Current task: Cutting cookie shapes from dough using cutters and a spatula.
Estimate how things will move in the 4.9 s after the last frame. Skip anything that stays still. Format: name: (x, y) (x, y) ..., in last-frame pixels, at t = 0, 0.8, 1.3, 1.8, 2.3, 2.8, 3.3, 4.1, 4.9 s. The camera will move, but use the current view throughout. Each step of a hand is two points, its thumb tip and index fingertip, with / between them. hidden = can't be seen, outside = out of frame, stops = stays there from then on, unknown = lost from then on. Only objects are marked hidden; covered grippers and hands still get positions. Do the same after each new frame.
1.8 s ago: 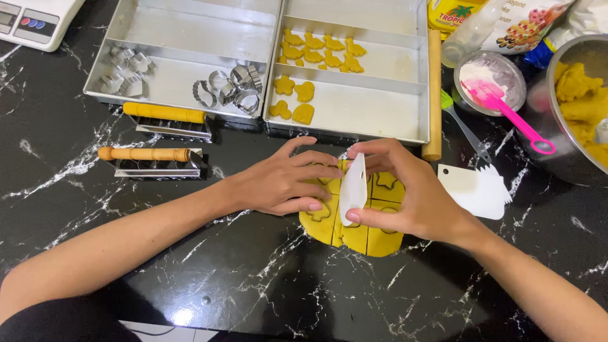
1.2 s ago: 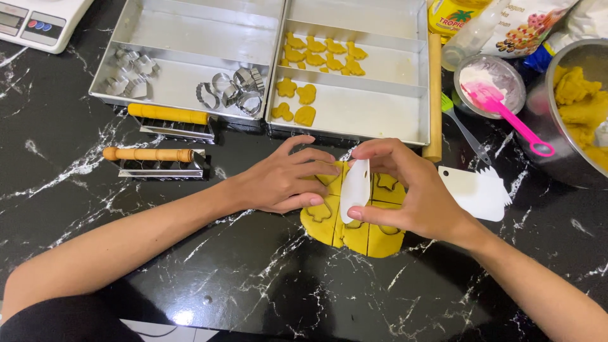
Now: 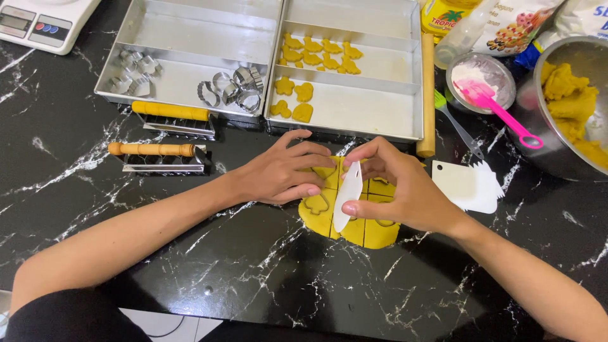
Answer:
white plastic dough scraper: (348, 196) (343, 207) (349, 194) (355, 178) (343, 205) (353, 180) (351, 189) (343, 204) (360, 171)
right hand: (347, 211)/(351, 168) (343, 218)/(344, 179) (348, 205)/(352, 164) (353, 197)/(357, 146) (342, 225)/(343, 177) (352, 193)/(359, 151) (349, 206)/(355, 161) (343, 221)/(344, 175) (362, 182)/(363, 139)

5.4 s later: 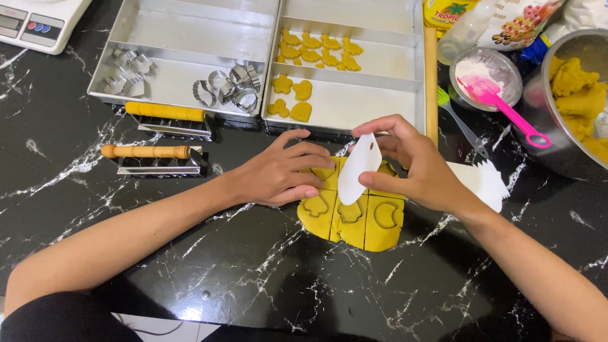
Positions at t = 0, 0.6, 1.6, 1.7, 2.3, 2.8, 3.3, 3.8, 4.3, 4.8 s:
white plastic dough scraper: (359, 168) (355, 173) (352, 156) (355, 147) (350, 168) (349, 170) (352, 171) (350, 171) (352, 174) (351, 177)
right hand: (362, 179)/(361, 134) (355, 189)/(356, 139) (347, 186)/(351, 117) (349, 174)/(360, 106) (347, 196)/(346, 130) (345, 198)/(346, 135) (347, 196)/(350, 138) (345, 195)/(348, 140) (348, 197)/(348, 145) (346, 199)/(345, 150)

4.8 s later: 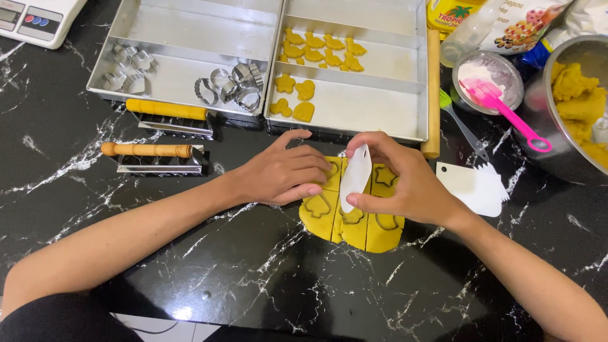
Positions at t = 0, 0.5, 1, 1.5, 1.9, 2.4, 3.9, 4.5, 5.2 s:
white plastic dough scraper: (356, 178) (389, 150) (360, 169) (354, 176) (345, 182) (318, 179) (363, 182) (489, 188) (524, 199)
left hand: (320, 192)/(318, 183) (317, 169)/(320, 158) (318, 174)/(322, 159) (321, 180)/(321, 167) (316, 184)/(319, 168) (305, 174)/(301, 166) (320, 180)/(314, 175) (355, 180)/(354, 170) (394, 184)/(390, 177)
right hand: (351, 200)/(351, 151) (389, 153)/(386, 100) (359, 173)/(364, 166) (350, 179)/(353, 169) (342, 188)/(349, 181) (328, 182)/(337, 177) (346, 185)/(351, 180) (440, 191)/(457, 178) (474, 200)/(465, 168)

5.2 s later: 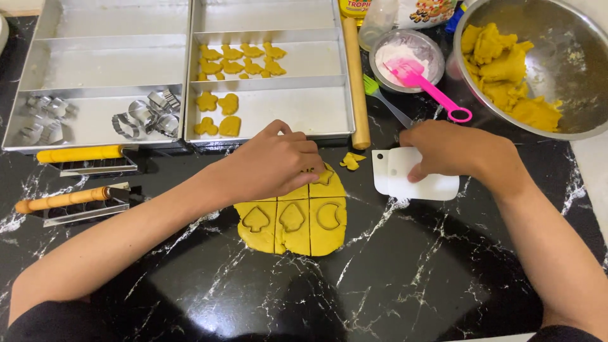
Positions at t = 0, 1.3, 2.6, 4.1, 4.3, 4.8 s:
left hand: (317, 181)/(316, 175) (302, 174)/(299, 165) (305, 170)/(303, 168) (306, 160)/(304, 155) (304, 162)/(305, 157) (305, 178)/(305, 173)
right hand: (414, 179)/(402, 148) (338, 186)/(328, 171) (325, 189)/(335, 177) (324, 191)/(331, 165) (323, 192)/(334, 169) (323, 194)/(332, 171)

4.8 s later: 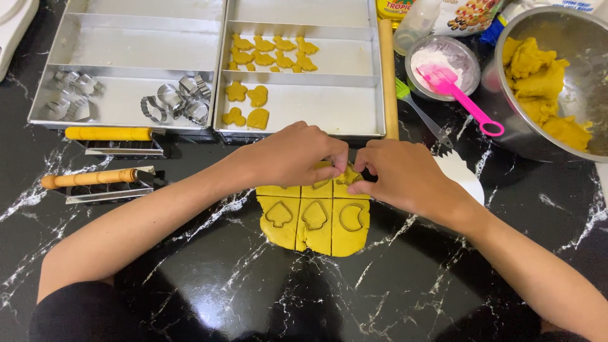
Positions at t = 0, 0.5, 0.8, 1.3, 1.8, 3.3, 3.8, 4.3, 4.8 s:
left hand: (335, 175)/(335, 169) (336, 181)/(335, 173) (335, 182)/(336, 173) (355, 165)/(352, 158) (344, 176)/(344, 161) (339, 187)/(342, 168) stops
right hand: (351, 193)/(360, 170) (357, 189)/(362, 171) (364, 172)/(356, 161) (365, 174)/(369, 166) (384, 171)/(391, 164) (361, 171)/(358, 162) (363, 171)/(357, 165) (361, 189)/(370, 175) (363, 189)/(373, 181)

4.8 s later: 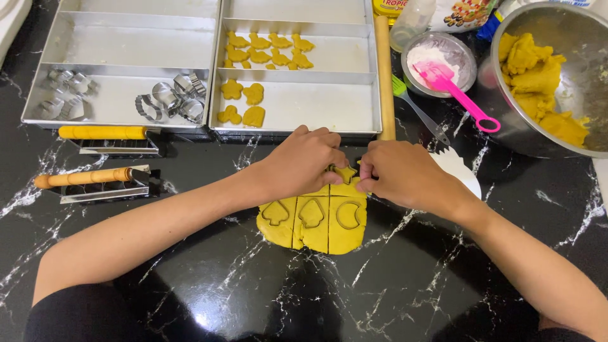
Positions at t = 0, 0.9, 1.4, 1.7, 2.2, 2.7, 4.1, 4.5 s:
yellow dough trimming: hidden hidden hidden (346, 188) (345, 183) (343, 157) (361, 163) (354, 161)
left hand: (336, 187)/(341, 171) (337, 186)/(342, 170) (337, 186)/(341, 169) (334, 182)/(340, 171) (335, 175)/(341, 169) (314, 158)/(332, 153) (345, 168)/(348, 159) (335, 159)/(331, 157)
right hand: (361, 188)/(370, 180) (359, 189)/(368, 185) (359, 182)/(363, 174) (357, 184)/(363, 174) (351, 181)/(361, 171) (357, 152)/(367, 143) (366, 177)/(365, 157) (370, 167)/(359, 159)

